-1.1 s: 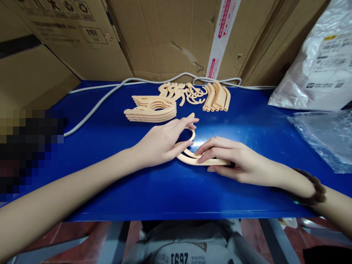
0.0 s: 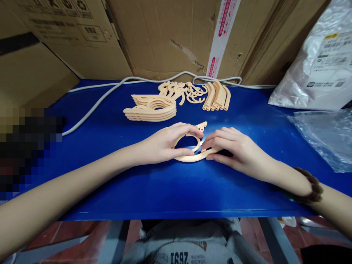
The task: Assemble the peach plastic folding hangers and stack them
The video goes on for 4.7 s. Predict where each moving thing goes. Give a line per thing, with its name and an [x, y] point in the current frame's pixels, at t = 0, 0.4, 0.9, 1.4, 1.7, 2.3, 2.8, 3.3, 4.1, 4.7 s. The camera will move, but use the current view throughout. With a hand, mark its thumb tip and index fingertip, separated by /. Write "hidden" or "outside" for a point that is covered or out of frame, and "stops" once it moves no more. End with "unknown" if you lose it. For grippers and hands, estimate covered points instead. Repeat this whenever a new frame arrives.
peach folding hanger: [193, 147] [192, 148] [197, 150] [201, 146] [203, 143] [203, 136] stops
left hand: [196, 153]/[203, 137] [189, 137]/[204, 133] [183, 138]/[201, 129] [192, 157]/[203, 126] [197, 157]/[204, 125] [196, 154]/[200, 118] [194, 151]/[200, 119] [193, 151]/[200, 120] [194, 151]/[202, 119] [190, 149]/[200, 118]
right hand: [209, 156]/[204, 153] [211, 153]/[205, 149] [215, 145]/[208, 138] [209, 169]/[196, 137] [212, 144]/[212, 128] [217, 134]/[223, 142] [216, 136]/[228, 145] [216, 137]/[229, 145] [216, 134]/[223, 143] [229, 120]/[223, 143]

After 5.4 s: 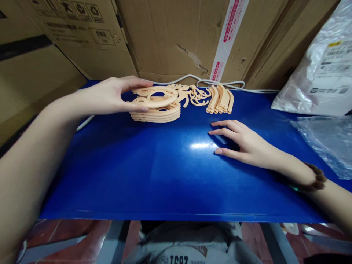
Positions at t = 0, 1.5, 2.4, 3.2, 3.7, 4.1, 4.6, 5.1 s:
left hand: [150, 110]/[151, 85] [155, 114]/[155, 90] [145, 99]/[145, 91] [144, 100]/[147, 93] [135, 108]/[132, 100] [138, 116]/[135, 111] unknown

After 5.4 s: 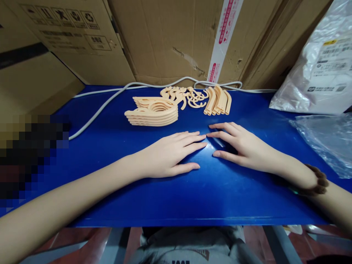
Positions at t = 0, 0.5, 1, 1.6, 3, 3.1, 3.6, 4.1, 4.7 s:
peach hanger hook: hidden hidden [199, 95] [206, 88] [198, 134] [197, 134] [198, 134] [197, 133] [199, 119]
peach curved hanger arm: hidden hidden hidden hidden [224, 100] [227, 101] [229, 102] [234, 135] [190, 154]
peach curved hanger arm: hidden hidden hidden hidden [229, 103] [231, 101] [234, 103] [240, 137] [201, 149]
left hand: [198, 167]/[205, 144] [196, 163]/[203, 142] [196, 163]/[203, 142] [196, 163]/[203, 143] [194, 149]/[188, 154] [194, 149]/[188, 153] [194, 149]/[188, 153] [195, 147]/[191, 151] [204, 128]/[197, 139]
right hand: [215, 155]/[207, 136] [212, 124]/[208, 118] [199, 94]/[204, 94] [205, 91]/[206, 90] [218, 93]/[226, 91] [221, 91]/[227, 89] [227, 95]/[235, 95] [229, 125]/[238, 122] [206, 118]/[209, 132]

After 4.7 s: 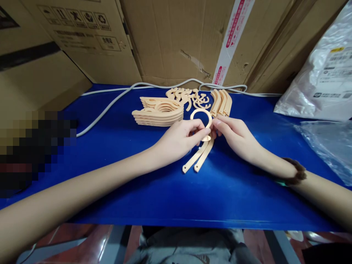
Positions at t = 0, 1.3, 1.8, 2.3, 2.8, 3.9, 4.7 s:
peach hanger hook: [205, 122] [218, 117] [220, 118] [224, 118] [222, 117] [221, 114] [219, 117]
peach curved hanger arm: [196, 155] [189, 155] [191, 146] [188, 139] [188, 139] [188, 136] [188, 134]
left hand: [210, 131]/[203, 142] [207, 149]/[191, 144] [195, 146]/[193, 146] [194, 145]/[194, 143] [195, 143]/[194, 144] [200, 137]/[200, 136] [199, 137]/[205, 135]
right hand: [212, 121]/[214, 135] [220, 122]/[222, 128] [219, 123]/[221, 118] [217, 123]/[224, 117] [216, 123]/[221, 113] [218, 121]/[221, 104] [217, 124]/[212, 103]

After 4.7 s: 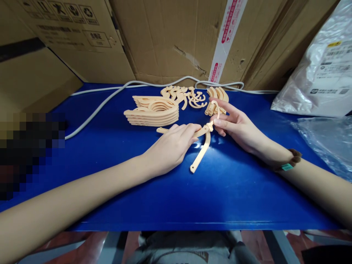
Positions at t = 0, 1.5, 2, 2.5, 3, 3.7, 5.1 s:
peach hanger hook: [215, 114] [215, 116] [215, 117] [216, 117] [216, 118] [210, 122] [194, 121]
peach curved hanger arm: [183, 133] [179, 134] [178, 134] [178, 134] [179, 134] [169, 146] [175, 152]
peach curved hanger arm: [202, 151] [202, 151] [202, 151] [202, 151] [202, 151] [202, 151] [219, 135]
left hand: [195, 136]/[201, 134] [196, 136]/[196, 135] [194, 137]/[192, 135] [193, 138]/[192, 136] [193, 140]/[192, 138] [198, 141]/[197, 141] [198, 133]/[197, 137]
right hand: [213, 123]/[208, 100] [210, 124]/[208, 104] [210, 124]/[209, 104] [210, 124]/[207, 105] [211, 126]/[207, 105] [202, 137]/[204, 111] [203, 134]/[208, 139]

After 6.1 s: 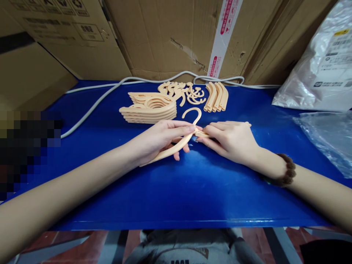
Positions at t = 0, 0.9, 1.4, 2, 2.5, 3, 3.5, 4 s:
left hand: [197, 129]/[203, 131] [197, 134]/[195, 131] [195, 131]/[197, 129] [196, 133]/[198, 130] stops
right hand: [198, 139]/[205, 137] [197, 142]/[207, 141] [198, 141]/[207, 141] [201, 142]/[208, 138] [203, 141]/[208, 136] [201, 144]/[204, 139] [199, 144]/[205, 140] [198, 142]/[206, 145]

